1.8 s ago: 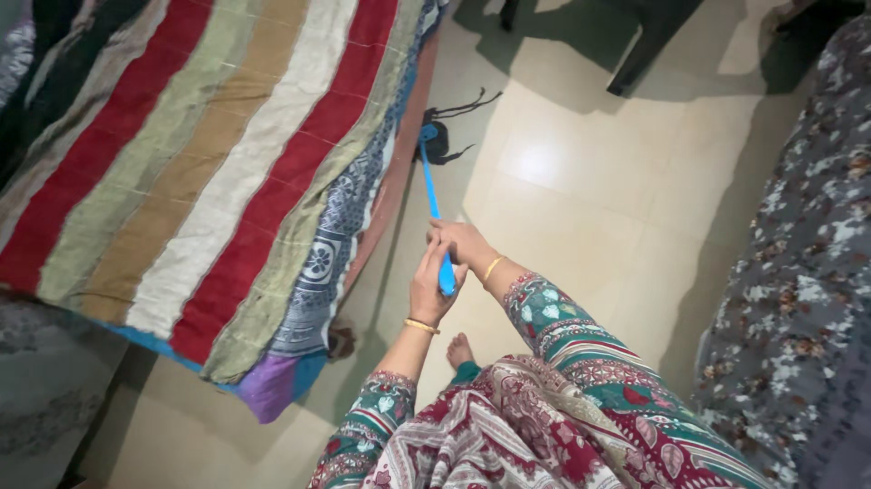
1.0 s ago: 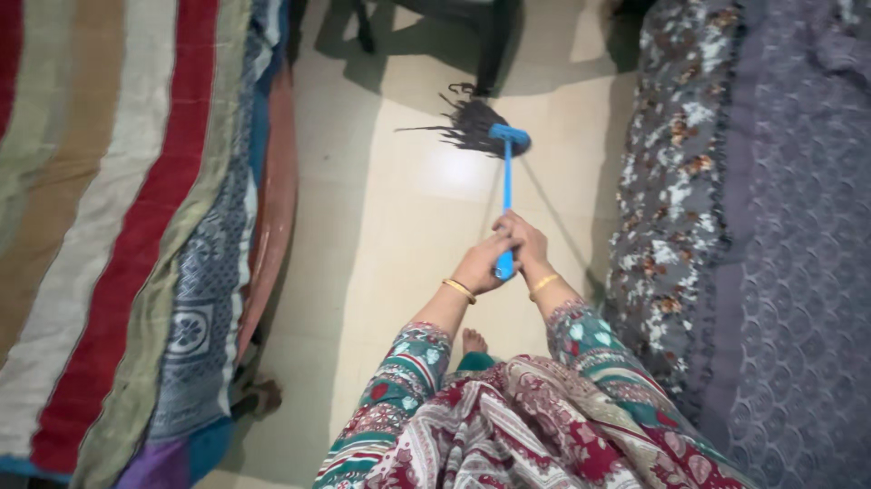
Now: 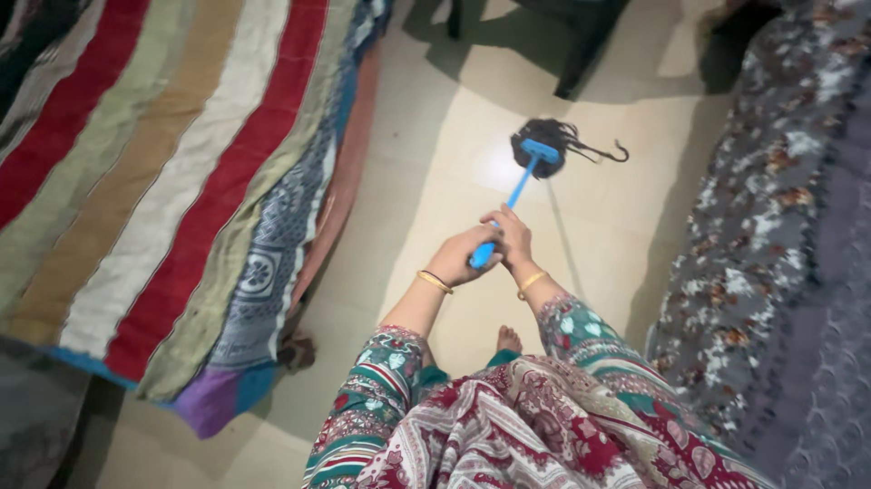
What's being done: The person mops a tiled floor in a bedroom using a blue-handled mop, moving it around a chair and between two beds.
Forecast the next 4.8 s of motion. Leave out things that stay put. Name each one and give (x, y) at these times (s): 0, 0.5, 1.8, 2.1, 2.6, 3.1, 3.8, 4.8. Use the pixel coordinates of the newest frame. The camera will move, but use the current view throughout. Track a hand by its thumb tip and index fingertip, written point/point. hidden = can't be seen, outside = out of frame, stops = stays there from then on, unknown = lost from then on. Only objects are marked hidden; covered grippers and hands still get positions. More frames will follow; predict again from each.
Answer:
blue-handled string mop: (519, 190) (387, 218) (617, 238) (538, 205) (399, 217) (480, 222) (653, 252) (435, 163)
left hand: (500, 262)/(499, 242) (424, 291)/(409, 260) (574, 285)/(583, 270) (508, 265)/(514, 248) (428, 290)/(410, 258) (497, 294)/(498, 266) (614, 306)/(629, 290) (430, 245)/(431, 214)
right hand: (488, 227)/(487, 220) (401, 270)/(395, 256) (571, 262)/(568, 255) (504, 240)/(502, 233) (404, 270)/(399, 262) (471, 269)/(472, 261) (606, 284)/(606, 274) (423, 217)/(420, 197)

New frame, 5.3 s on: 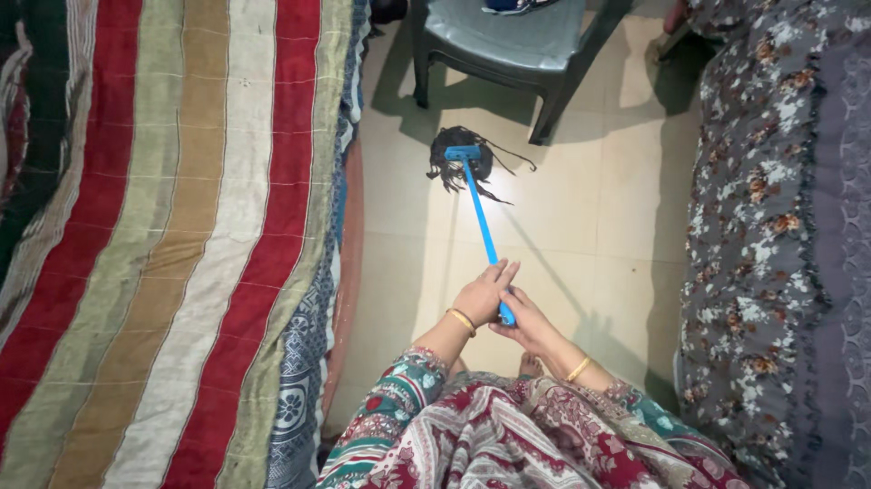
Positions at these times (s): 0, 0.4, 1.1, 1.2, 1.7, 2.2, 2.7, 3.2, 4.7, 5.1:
blue-handled string mop: (480, 217) (483, 184) (505, 143) (505, 149) (526, 185) (509, 97) (524, 217) (466, 196) (515, 224) (455, 142)
left hand: (502, 298)/(512, 261) (477, 264)/(474, 233) (485, 267)/(481, 242) (493, 267)/(489, 243) (525, 265)/(524, 241) (493, 264)/(489, 242) (527, 261)/(525, 239) (486, 260)/(483, 239) (533, 259)/(529, 240) (501, 270)/(495, 250)
right hand: (505, 294)/(499, 288) (500, 252)/(502, 235) (531, 209)/(530, 198) (545, 239)/(541, 223) (565, 278)/(569, 250) (534, 147)/(534, 138) (602, 312)/(591, 290) (523, 287)/(516, 262) (605, 310)/(590, 286) (502, 195)/(500, 187)

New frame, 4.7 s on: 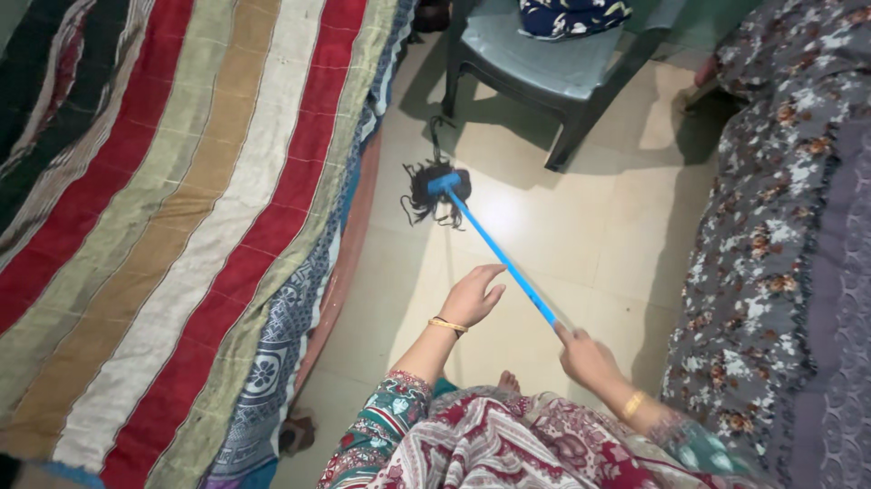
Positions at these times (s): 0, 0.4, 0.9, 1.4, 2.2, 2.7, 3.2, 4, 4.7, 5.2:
blue-handled string mop: (495, 250) (450, 161) (456, 224) (471, 279) (459, 194) (581, 267) (524, 179) (577, 266) (655, 193) (671, 170)
left hand: (502, 287)/(502, 267) (469, 292)/(467, 272) (483, 297)/(481, 276) (514, 309)/(512, 288) (485, 272)/(484, 252) (555, 270)/(557, 251) (513, 267)/(514, 246) (554, 271)/(560, 252) (608, 255)/(612, 239) (619, 246)/(622, 229)
right hand: (570, 350)/(559, 323) (487, 219)/(487, 212) (528, 301)/(519, 281) (576, 363)/(561, 334) (540, 236)/(524, 225) (674, 362)/(669, 338) (567, 245)/(562, 231) (659, 387)/(646, 353) (674, 281)/(674, 263) (696, 258)/(690, 257)

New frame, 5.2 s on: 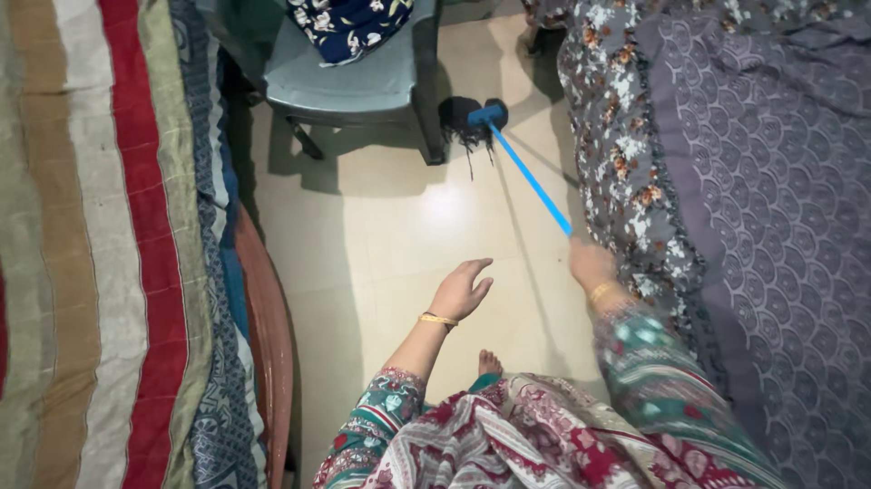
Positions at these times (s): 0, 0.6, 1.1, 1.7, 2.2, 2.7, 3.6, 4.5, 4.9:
blue-handled string mop: (525, 173) (572, 255) (562, 134) (536, 240) (524, 235) (512, 126) (497, 176) (476, 85) (490, 167)
left hand: (489, 281)/(488, 261) (511, 276)/(515, 256) (505, 258)/(505, 240) (509, 276)/(512, 256) (484, 290)/(487, 269) (485, 265)/(484, 247) (500, 253)/(501, 234) (460, 260)/(459, 241) (478, 261)/(478, 243)
right hand: (576, 245)/(574, 243) (611, 363)/(618, 338) (559, 193)/(572, 175) (568, 342)/(563, 320) (542, 328)/(535, 316) (537, 203)/(527, 199) (536, 271)/(534, 271) (505, 145)/(505, 138) (534, 248)/(529, 231)

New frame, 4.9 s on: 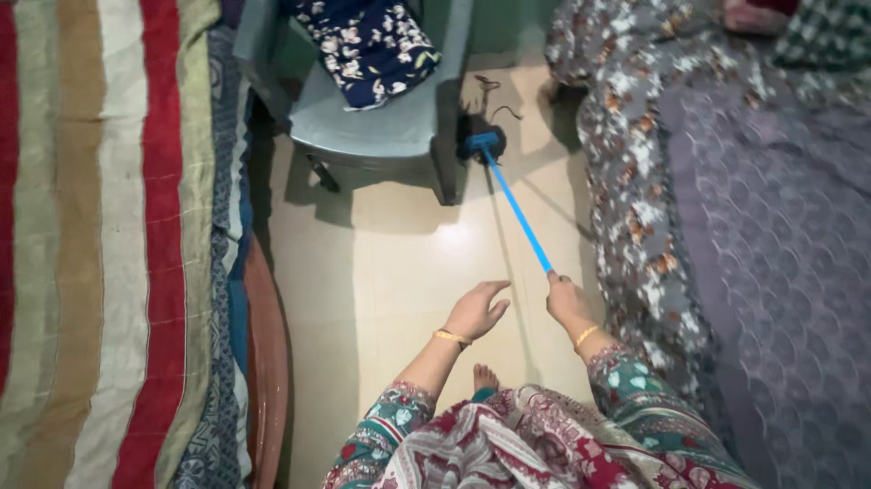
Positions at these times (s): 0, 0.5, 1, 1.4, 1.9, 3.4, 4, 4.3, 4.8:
blue-handled string mop: (516, 208) (505, 266) (495, 241) (520, 195) (588, 222) (617, 302) (630, 344) (590, 325) (475, 273)
left hand: (505, 304)/(506, 284) (521, 339)/(525, 311) (509, 319)/(517, 297) (511, 294)/(506, 259) (524, 303)/(522, 271) (546, 378)/(557, 341) (582, 382)/(590, 340) (541, 349)/(542, 323) (440, 302)/(422, 279)
right hand: (557, 290)/(552, 273) (520, 351)/(517, 332) (483, 295)/(480, 286) (508, 242)/(512, 238) (565, 263)/(571, 262) (576, 314)/(583, 318) (577, 329)/(582, 334) (539, 309)/(544, 312) (427, 287)/(432, 288)

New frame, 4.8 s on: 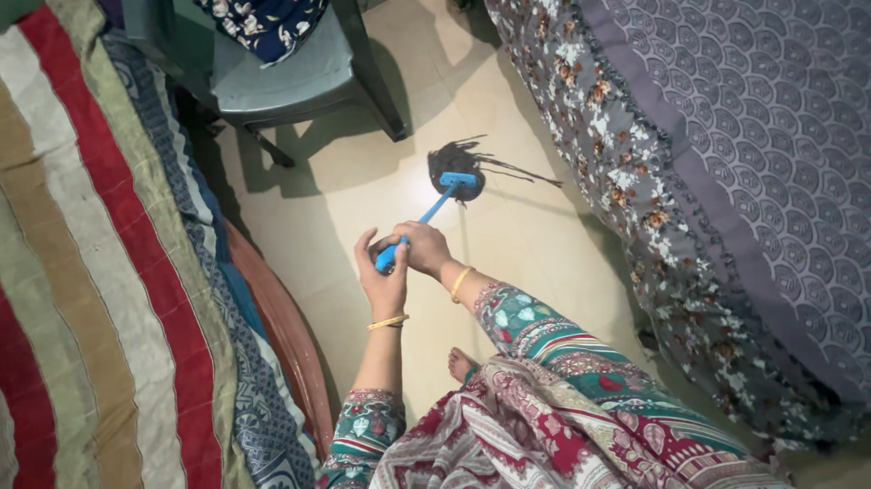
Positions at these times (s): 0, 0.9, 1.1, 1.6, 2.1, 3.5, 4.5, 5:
blue-handled string mop: (433, 211) (597, 190) (597, 197) (506, 202) (356, 283) (583, 200) (350, 349) (350, 351)
left hand: (405, 249)/(380, 233) (576, 221)/(571, 201) (585, 234)/(582, 215) (485, 254)/(479, 238) (350, 345)/(331, 336) (605, 263)/(600, 251) (371, 413)/(362, 413) (386, 409)/(378, 410)
right hand: (395, 243)/(400, 242) (562, 212)/(559, 208) (566, 212)/(570, 215) (477, 231)/(484, 228) (351, 327)/(353, 315) (569, 235)/(578, 233) (362, 381)/(363, 372) (370, 383)/(374, 373)

